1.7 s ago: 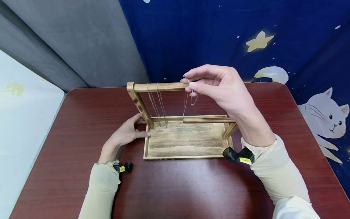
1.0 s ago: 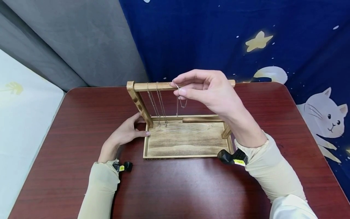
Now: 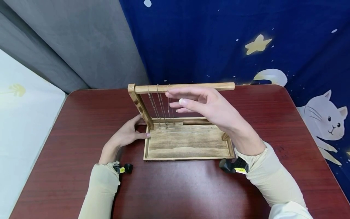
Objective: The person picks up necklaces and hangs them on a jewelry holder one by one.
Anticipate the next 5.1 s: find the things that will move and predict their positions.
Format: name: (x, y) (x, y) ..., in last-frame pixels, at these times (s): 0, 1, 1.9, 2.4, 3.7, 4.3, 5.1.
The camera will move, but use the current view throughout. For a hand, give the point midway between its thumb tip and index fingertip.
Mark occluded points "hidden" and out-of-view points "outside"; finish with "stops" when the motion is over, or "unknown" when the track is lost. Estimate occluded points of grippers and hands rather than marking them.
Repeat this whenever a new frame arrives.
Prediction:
right hand: (171, 97) (180, 99) (196, 105) (203, 109) (204, 132) (201, 135) (197, 133)

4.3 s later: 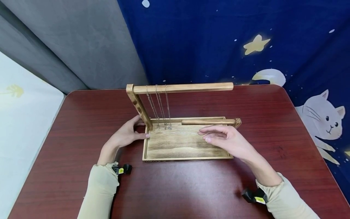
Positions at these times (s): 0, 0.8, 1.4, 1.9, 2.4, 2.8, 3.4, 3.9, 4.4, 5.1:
right hand: (200, 136) (196, 133) (195, 132) (194, 132) (194, 132) (190, 131) (189, 133) (188, 135) stops

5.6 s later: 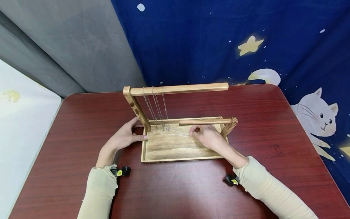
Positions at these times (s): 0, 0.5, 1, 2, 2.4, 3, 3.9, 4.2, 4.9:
gold snake chain necklace: (187, 135) (188, 135) (188, 136) (188, 137) (189, 139) (192, 142) (209, 138) (211, 133) (223, 130)
right hand: (188, 134) (192, 133) (188, 134) (188, 139) (189, 138) (191, 136) (208, 127) (214, 125) (230, 123)

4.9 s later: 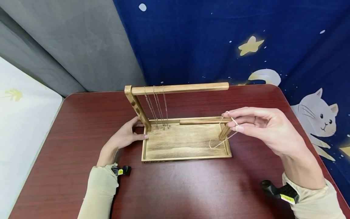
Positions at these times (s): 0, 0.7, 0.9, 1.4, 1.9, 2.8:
gold snake chain necklace: (224, 130) (238, 125) (244, 126) (249, 117) (245, 106) (224, 100)
right hand: (231, 122) (250, 117) (257, 115) (260, 104) (255, 91) (231, 81)

